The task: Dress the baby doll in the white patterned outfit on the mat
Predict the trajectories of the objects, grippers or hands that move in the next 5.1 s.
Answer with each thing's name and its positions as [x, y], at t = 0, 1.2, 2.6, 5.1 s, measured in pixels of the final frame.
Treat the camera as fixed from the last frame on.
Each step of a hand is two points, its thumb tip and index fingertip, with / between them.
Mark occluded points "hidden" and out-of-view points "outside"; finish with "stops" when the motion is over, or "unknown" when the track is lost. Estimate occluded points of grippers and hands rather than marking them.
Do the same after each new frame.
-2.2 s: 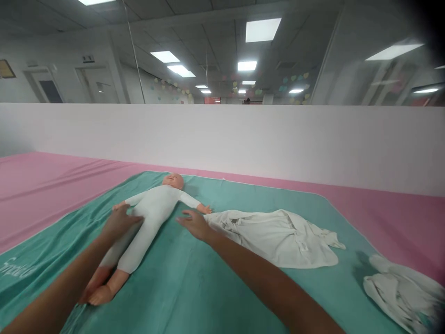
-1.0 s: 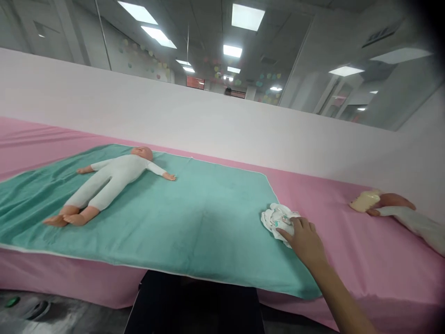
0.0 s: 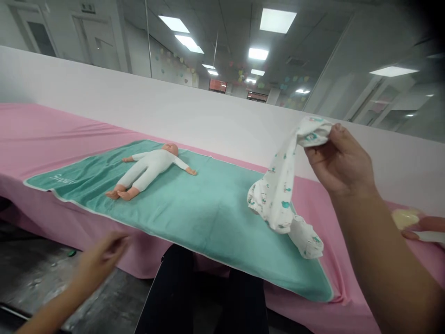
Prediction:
baby doll with white cloth body: [154, 164] [154, 164] [154, 164] [229, 177]
white patterned baby shirt: [258, 198] [290, 207] [275, 167] [252, 196]
white patterned baby pants: [284, 183] [177, 195] stops
right hand: [332, 130]/[321, 133] [290, 180]/[282, 181] [320, 169]/[316, 174] [242, 169]/[246, 163]

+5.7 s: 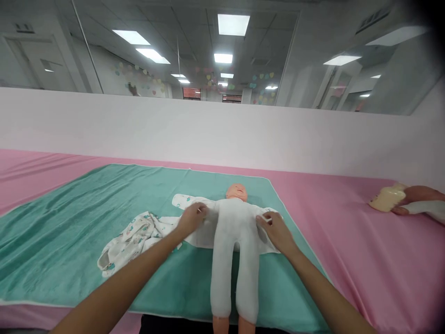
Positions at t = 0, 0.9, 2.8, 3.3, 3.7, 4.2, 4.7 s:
baby doll with white cloth body: [236, 232] [236, 231] [221, 221] [219, 223] [215, 218] [210, 221] [215, 225]
white patterned baby shirt: [212, 225] [203, 220] [221, 210] [253, 221] [251, 224] [247, 224] [254, 218]
left hand: [208, 208]/[207, 210] [206, 190]/[205, 195] [213, 227]/[207, 225] [244, 207]/[246, 199] [248, 197]/[253, 195] [239, 198]/[243, 200] [248, 206]/[244, 195]
right hand: [257, 216]/[258, 217] [204, 203]/[206, 200] [230, 214]/[240, 202] [234, 210]/[232, 203] [246, 208]/[243, 205] [263, 202]/[263, 210] [271, 197]/[264, 198]

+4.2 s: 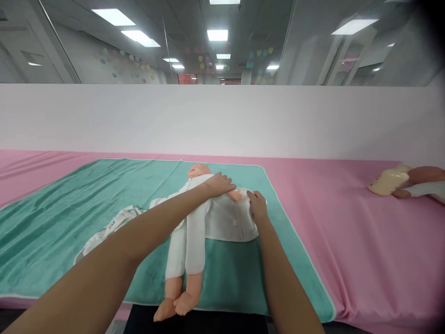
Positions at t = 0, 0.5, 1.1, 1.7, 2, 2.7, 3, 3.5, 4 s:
baby doll with white cloth body: [194, 213] [201, 216] [198, 220] [181, 246] stops
white patterned baby shirt: [224, 216] [228, 211] [212, 207] [194, 216] stops
white patterned baby pants: [113, 230] [113, 230] [113, 230] [127, 242] [119, 241] hidden hidden hidden hidden
left hand: [224, 188]/[229, 190] [236, 196]/[232, 186] [218, 185]/[222, 186] [144, 215]/[143, 208] [121, 221]/[119, 223] [84, 212]/[107, 198] outside/[69, 201] unknown
right hand: [249, 192]/[250, 200] [253, 187]/[247, 188] [215, 215]/[212, 195] [213, 209]/[212, 200] [168, 224]/[168, 212] unknown

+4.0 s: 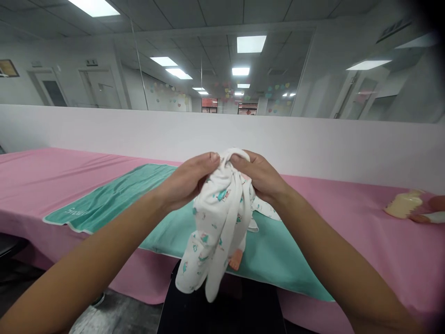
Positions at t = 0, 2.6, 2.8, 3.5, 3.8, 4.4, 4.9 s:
white patterned baby pants: hidden [240, 250] [244, 241] [246, 232] [246, 230] [243, 227] [234, 220]
right hand: [230, 161]/[227, 171] [250, 248]/[245, 248] [253, 245]/[250, 245] [258, 228]/[252, 225] [258, 222]/[254, 219] [257, 213]/[255, 213] [257, 221]/[253, 220]

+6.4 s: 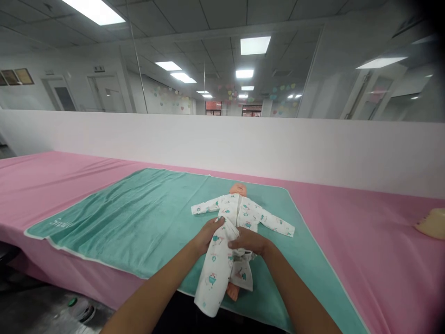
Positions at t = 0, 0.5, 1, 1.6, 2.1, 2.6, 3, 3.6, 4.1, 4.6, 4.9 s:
white patterned baby pants: [222, 262] [229, 257] [229, 255] [220, 275] [218, 287] [218, 266] [224, 257] [225, 253] [225, 253] [224, 252] [223, 257]
left hand: [225, 220]/[232, 225] [226, 223]/[231, 221] [223, 220]/[229, 220] [205, 257]/[213, 254] [203, 286]/[208, 277] [203, 241]/[206, 242] [209, 218]/[214, 225] [235, 221]/[228, 209] [203, 199]/[204, 197] [213, 219]/[216, 218] [215, 238]/[217, 236]
right hand: [229, 243]/[223, 239] [230, 241]/[222, 237] [229, 251]/[220, 236] [215, 257]/[221, 259] [217, 271]/[225, 267] [221, 263]/[217, 252] [231, 237]/[228, 230] [247, 218]/[252, 212] [268, 220]/[268, 225] [246, 228]/[247, 234] [241, 244]/[243, 247]

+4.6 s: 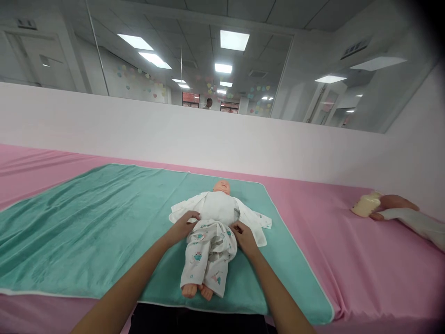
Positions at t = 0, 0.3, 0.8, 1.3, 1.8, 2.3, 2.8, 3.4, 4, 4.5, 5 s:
baby doll with white cloth body: [216, 222] [216, 222] [218, 218] [219, 222] [219, 222] [219, 222] [219, 222] [219, 222] [220, 213] [219, 211] [220, 216]
white patterned baby pants: [209, 254] [209, 260] [212, 248] [213, 253] [214, 253] [214, 253] [214, 253] [214, 250] [217, 241] [215, 236] [214, 246]
left hand: [197, 220]/[199, 219] [200, 242]/[202, 239] [201, 223]/[201, 223] [204, 217]/[198, 225] [202, 218]/[199, 222] [195, 215]/[194, 220] [200, 228]/[201, 224] [203, 215]/[201, 216] [208, 203]/[209, 208] [205, 215]/[203, 215] [204, 213]/[201, 210]
right hand: [231, 227]/[232, 232] [227, 244]/[228, 246] [229, 222]/[233, 230] [235, 233]/[240, 233] [253, 216]/[252, 207] unknown

